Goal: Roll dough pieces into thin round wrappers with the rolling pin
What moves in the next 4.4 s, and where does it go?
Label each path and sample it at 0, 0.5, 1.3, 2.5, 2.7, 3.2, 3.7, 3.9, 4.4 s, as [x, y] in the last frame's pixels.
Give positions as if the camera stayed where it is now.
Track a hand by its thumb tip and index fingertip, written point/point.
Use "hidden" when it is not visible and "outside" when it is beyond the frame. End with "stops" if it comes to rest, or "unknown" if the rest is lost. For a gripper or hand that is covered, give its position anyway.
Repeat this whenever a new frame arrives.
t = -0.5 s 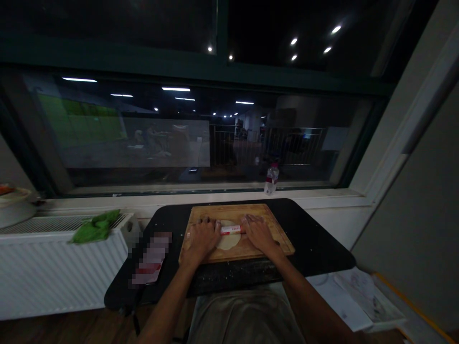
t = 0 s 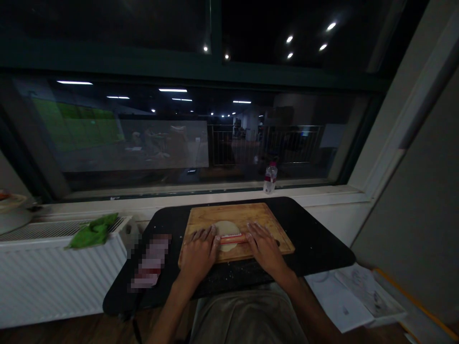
left hand: [217, 238]/[217, 228] [221, 249]/[217, 232] [224, 246]/[215, 229] [225, 245]/[217, 228] [223, 244]/[219, 228] [220, 246]/[222, 230] [221, 246]/[223, 234] [221, 246]/[224, 235] [213, 255]/[225, 242]
right hand: [248, 234]/[244, 225] [249, 241]/[245, 228] [234, 242]/[241, 219] [236, 245]/[236, 221] [236, 244]/[235, 226] [234, 246]/[226, 229] [232, 246]/[224, 232] [232, 246]/[224, 233] [238, 248]/[225, 240]

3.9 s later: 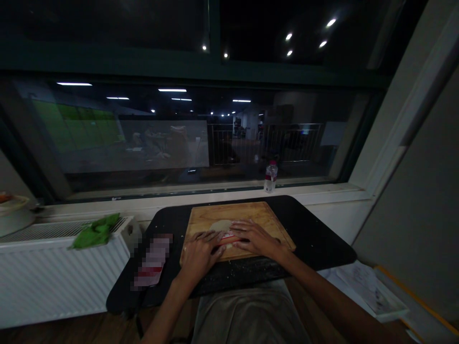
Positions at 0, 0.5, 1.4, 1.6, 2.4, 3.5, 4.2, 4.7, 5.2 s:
wooden rolling pin with red and white label: [225, 240] [226, 244] [223, 234] [223, 237] [222, 239] [225, 237] [225, 230] [225, 237] [225, 231]
left hand: [222, 245]/[225, 234] [215, 254]/[226, 242] [212, 222]/[213, 215] [211, 224]/[213, 216] [211, 225]/[213, 218] [214, 223]/[217, 219] stops
right hand: [234, 246]/[225, 232] [240, 247]/[227, 239] [236, 221]/[234, 218] [237, 230]/[238, 226] [236, 236]/[236, 227] [238, 232]/[239, 222] [235, 216]/[235, 210] [234, 246]/[235, 230] [238, 222]/[238, 214]

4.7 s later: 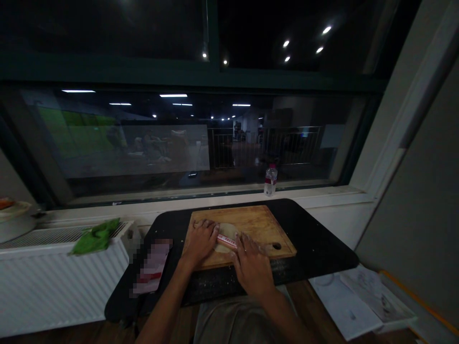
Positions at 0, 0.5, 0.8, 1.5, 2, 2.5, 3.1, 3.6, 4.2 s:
wooden rolling pin with red and white label: [224, 241] [225, 235] [225, 230] [224, 228] [223, 236] [222, 241] [223, 233] stops
left hand: [217, 227]/[219, 225] [215, 225]/[217, 224] [216, 225]/[216, 224] [216, 225]/[214, 223] [212, 225]/[214, 225] [212, 226]/[214, 227] [213, 224]/[212, 225] [212, 224]/[209, 229] [211, 226]/[209, 230]
right hand: [234, 250]/[235, 234] [238, 226]/[238, 218] [237, 216]/[237, 211] [235, 213]/[234, 208] [239, 240]/[242, 226] [232, 261]/[234, 239] [236, 218]/[236, 213] [231, 210]/[230, 210] [237, 227]/[236, 220]

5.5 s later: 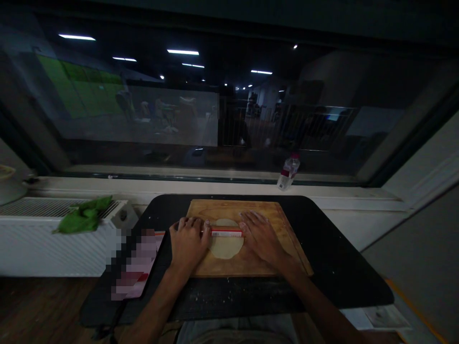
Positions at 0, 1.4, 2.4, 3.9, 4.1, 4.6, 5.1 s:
left hand: [206, 223]/[203, 227] [207, 223]/[207, 226] [206, 221]/[208, 222] [197, 237]/[199, 227] [201, 228]/[204, 220] [204, 214]/[204, 209] [204, 208]/[204, 203]
right hand: [242, 225]/[237, 216] [245, 227]/[237, 221] [245, 226]/[238, 222] [244, 238]/[240, 227] [243, 229]/[238, 223] [241, 215]/[237, 210] [240, 210]/[238, 201]

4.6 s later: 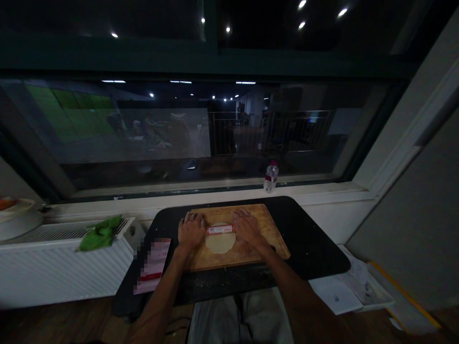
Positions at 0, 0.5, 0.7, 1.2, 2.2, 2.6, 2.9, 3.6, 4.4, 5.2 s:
wooden rolling pin with red and white label: [218, 229] [216, 227] [217, 228] [218, 239] [218, 235] [218, 229] [217, 226] [218, 236] [219, 230] [221, 233]
left hand: [202, 220]/[202, 216] [202, 215]/[202, 211] [202, 220]/[203, 214] [204, 239]/[204, 230] [204, 229]/[205, 222] [204, 218]/[204, 213] [203, 214]/[203, 209] [205, 216]/[204, 211] [209, 212]/[209, 209] [209, 224]/[208, 218]
right hand: [234, 218]/[230, 214] [232, 214]/[231, 206] [232, 216]/[231, 210] [235, 234]/[233, 225] [233, 226]/[231, 218] [229, 213]/[230, 209] [229, 209]/[230, 205] [228, 243]/[231, 230] [234, 219]/[235, 214] [236, 220]/[234, 215]

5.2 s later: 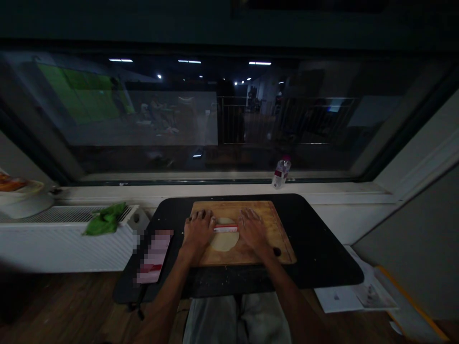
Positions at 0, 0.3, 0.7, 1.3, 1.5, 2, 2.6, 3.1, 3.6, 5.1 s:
wooden rolling pin with red and white label: [224, 228] [224, 228] [223, 236] [223, 248] [223, 252] [220, 242] [231, 218] [239, 209] [238, 213] [236, 216]
left hand: [212, 219]/[212, 212] [211, 226]/[212, 219] [209, 237]/[212, 226] [204, 255]/[211, 242] [201, 264]/[211, 249] [204, 246]/[209, 233] [228, 249]/[222, 220] [228, 244]/[225, 217] [233, 242]/[232, 219] [241, 239]/[236, 223]
right hand: [240, 217]/[239, 210] [241, 222]/[240, 217] [243, 234]/[241, 223] [248, 254]/[243, 237] [250, 258]/[244, 241] [238, 240]/[236, 224] [254, 230]/[249, 218] [258, 225]/[255, 213] [256, 228]/[254, 216] [256, 230]/[253, 218]

